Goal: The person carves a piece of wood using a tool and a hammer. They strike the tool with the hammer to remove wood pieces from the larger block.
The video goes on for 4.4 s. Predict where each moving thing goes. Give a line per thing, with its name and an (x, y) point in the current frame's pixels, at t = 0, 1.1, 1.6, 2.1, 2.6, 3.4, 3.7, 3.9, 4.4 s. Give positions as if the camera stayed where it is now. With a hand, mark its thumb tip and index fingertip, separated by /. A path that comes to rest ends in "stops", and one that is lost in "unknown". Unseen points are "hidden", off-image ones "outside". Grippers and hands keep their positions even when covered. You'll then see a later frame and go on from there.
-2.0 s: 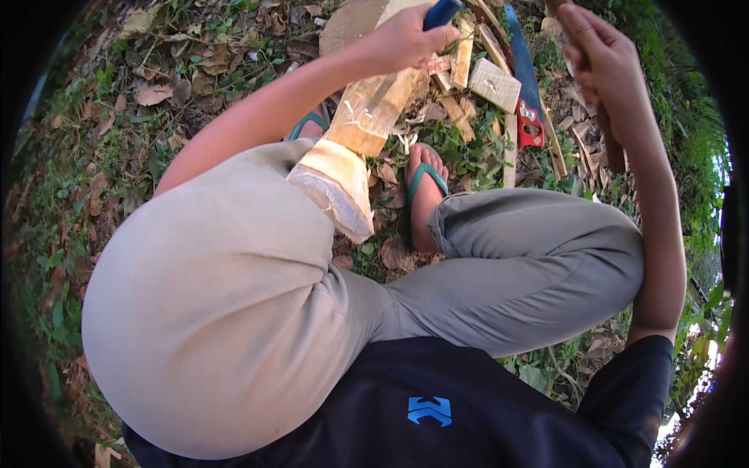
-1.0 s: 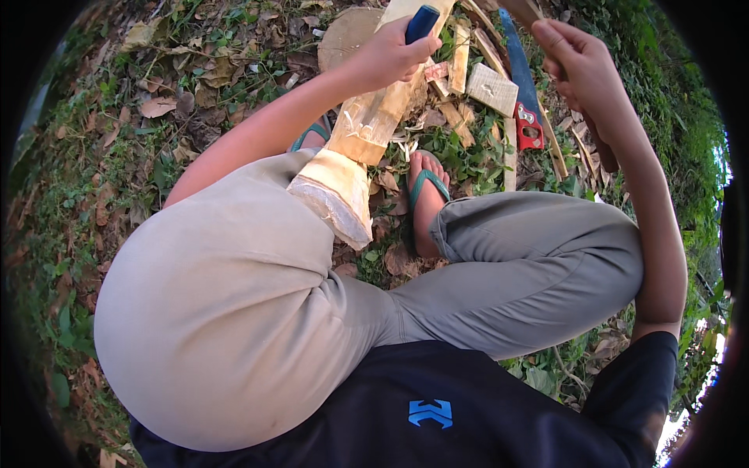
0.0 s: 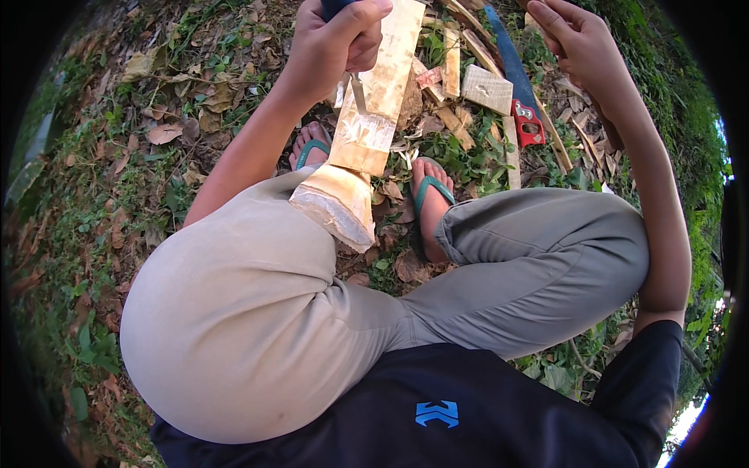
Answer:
blue-handled chisel: (348, 49) (360, 43) (365, 41) (364, 39) (366, 41) (367, 43) (368, 40) (359, 40) (367, 43)
claw hammer with wooden handle: (555, 29) (549, 6) outside outside (537, 8) outside (536, 13) (545, 18) (521, 19)
left hand: (379, 2)/(360, 22) (391, 10)/(376, 20) (404, 4)/(390, 22) (402, 0)/(392, 13) outside/(392, 15) (399, 7)/(385, 16) (406, 10)/(389, 17) (396, 10)/(381, 16) (397, 6)/(390, 11)
right hand: (532, 5)/(532, 25) outside outside outside outside outside outside outside outside

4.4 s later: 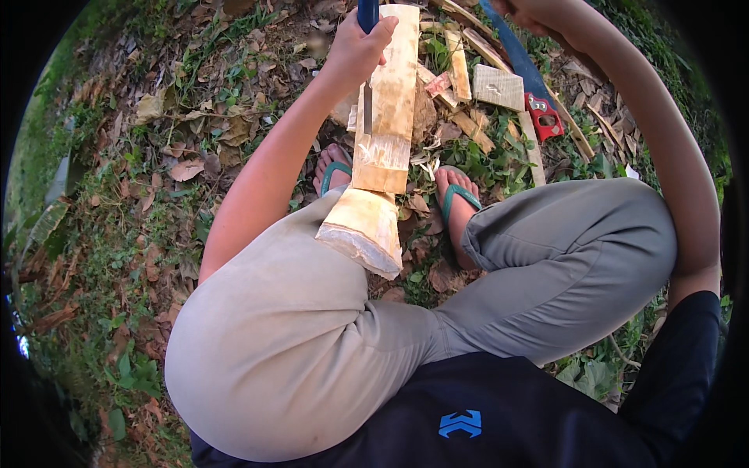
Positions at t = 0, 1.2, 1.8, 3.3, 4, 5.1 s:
claw hammer with wooden handle: (515, 12) outside (508, 15) outside outside outside
left hand: (390, 18)/(385, 24) (397, 27)/(382, 34) (398, 30)/(384, 38) (394, 37)/(382, 42) (395, 38)/(383, 43) (394, 44)/(383, 47)
right hand: outside outside (467, 2)/outside (465, 4)/outside (471, 12)/outside (474, 8)/outside

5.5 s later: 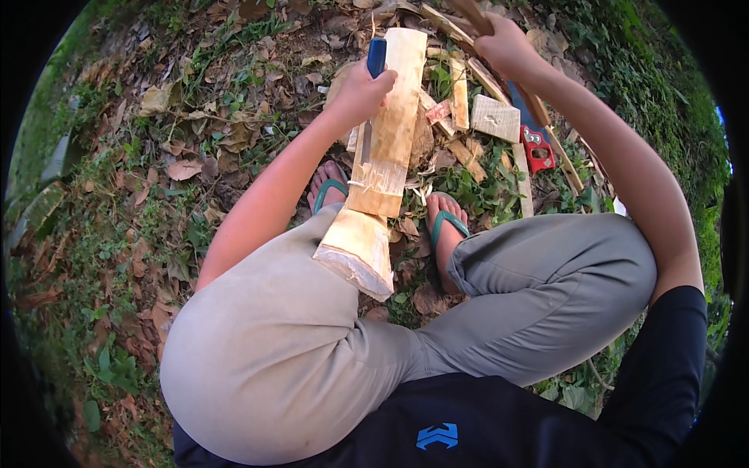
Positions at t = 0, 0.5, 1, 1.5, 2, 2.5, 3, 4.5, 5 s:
blue-handled chisel: (372, 96) (378, 100) (374, 99) (375, 105) (328, 97) (357, 102) (365, 98) (371, 101) (373, 100)
claw hammer with wooden handle: (477, 19) (484, 36) (494, 36) (490, 39) (493, 42) (499, 50) (492, 42) (474, 24) (487, 19)
left hand: (403, 70)/(392, 72) (410, 76)/(398, 80) (404, 76)/(392, 79) (404, 82)/(393, 84) (359, 58)/(344, 59) (389, 71)/(372, 71) (392, 73)/(378, 68) (398, 76)/(386, 70) (400, 78)/(389, 70)
right hand: (488, 44)/(476, 23) (472, 52)/(463, 37) (482, 46)/(466, 29) (479, 51)/(466, 35) (491, 59)/(475, 47) (490, 61)/(480, 49) (487, 61)/(476, 45) (473, 50)/(459, 29) (483, 43)/(472, 20)

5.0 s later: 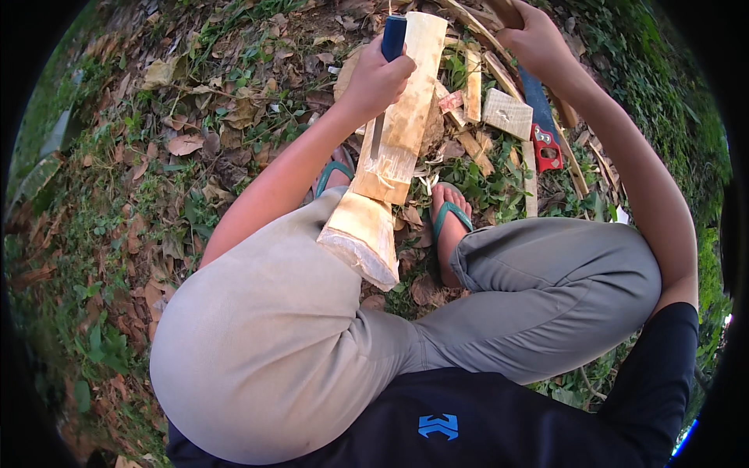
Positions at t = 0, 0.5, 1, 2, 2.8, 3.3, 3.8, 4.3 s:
blue-handled chisel: (385, 84) (386, 86) (388, 88) (384, 90) (384, 93) (304, 68) (313, 80) (362, 92)
claw hammer with wooden handle: (508, 14) (512, 19) (517, 24) (501, 6) (495, 26) (465, 74) stops
left hand: (415, 64)/(403, 55) (418, 65)/(406, 57) (419, 66)/(407, 58) (415, 73)/(404, 66) (409, 73)/(397, 67) (328, 39)/(310, 46) (335, 48)/(320, 57) (381, 62)/(377, 72)
right hand: (502, 37)/(492, 13) (492, 37)/(482, 15) (503, 36)/(494, 20) (501, 38)/(491, 18) (502, 58)/(502, 49) (478, 99)/(479, 87) (474, 106)/(479, 99) (473, 105)/(478, 98)

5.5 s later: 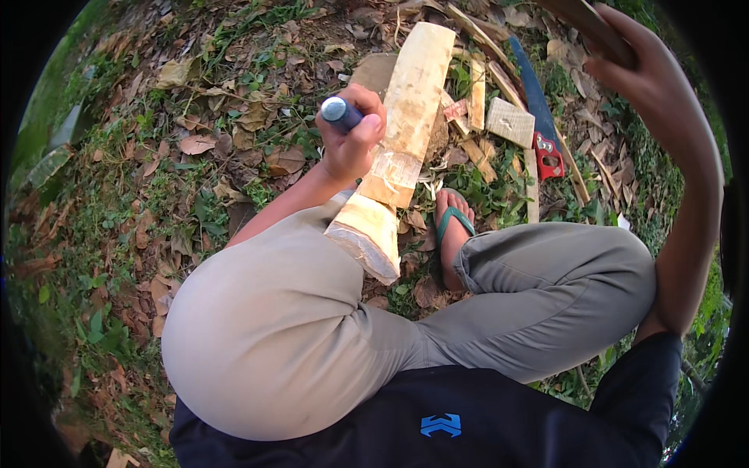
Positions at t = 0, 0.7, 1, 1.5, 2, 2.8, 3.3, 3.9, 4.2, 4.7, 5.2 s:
blue-handled chisel: (350, 129) (353, 122) (347, 122) (346, 123) (356, 122) (374, 114) (388, 120) (399, 86) (396, 84) (396, 85) (406, 89)
claw hammer with wooden handle: (591, 23) (577, 88) (573, 85) (563, 88) (502, 20) (464, 50) (468, 87) (553, 48) (561, 38) (543, 26) (526, 40)
left hand: (381, 111)/(379, 112) (361, 104)/(360, 104) (358, 103)/(357, 104) (362, 104)/(361, 104) (377, 107)/(373, 109) (393, 97)/(388, 101) (412, 84)/(402, 87) (431, 61)/(414, 63) (430, 57)/(414, 59) (426, 62)/(410, 63) (440, 66)/(424, 64)
right hand: (595, 58)/(595, 35) (609, 143)/(610, 105) (607, 141)/(607, 103) (602, 142)/(604, 114) (547, 97)/(566, 58) (532, 97)/(515, 54) (523, 107)/(509, 70) (542, 67)/(547, 54) (544, 46)/(544, 38) (565, 55)/(557, 37) (544, 58)/(532, 42)

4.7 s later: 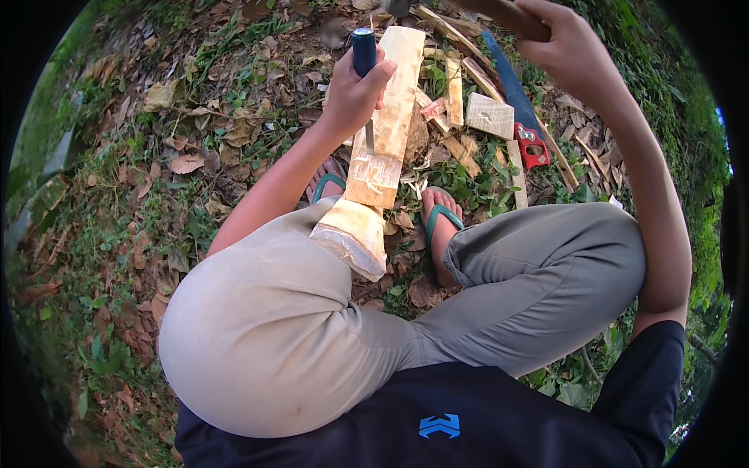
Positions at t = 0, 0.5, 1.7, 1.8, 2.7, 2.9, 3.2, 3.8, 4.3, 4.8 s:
claw hammer with wooden handle: (503, 14) (487, 30) (508, 18) (508, 18) (473, 31) (476, 32) (498, 33) (467, 33) (487, 22) (508, 24)
left hand: (395, 64)/(380, 66) (409, 66)/(393, 66) (403, 68)/(388, 68) (403, 69)/(387, 68) (403, 72)/(390, 67) (404, 72)/(391, 66) (404, 71)/(391, 65) (403, 75)/(390, 72) stops
right hand: (527, 39)/(518, 23) (507, 45)/(494, 31) (509, 41)/(501, 32) (508, 43)/(501, 33) (501, 54)/(490, 26) (495, 56)/(486, 31) (497, 56)/(486, 28) (499, 54)/(494, 32) (496, 44)/(495, 25) (500, 48)/(492, 23)

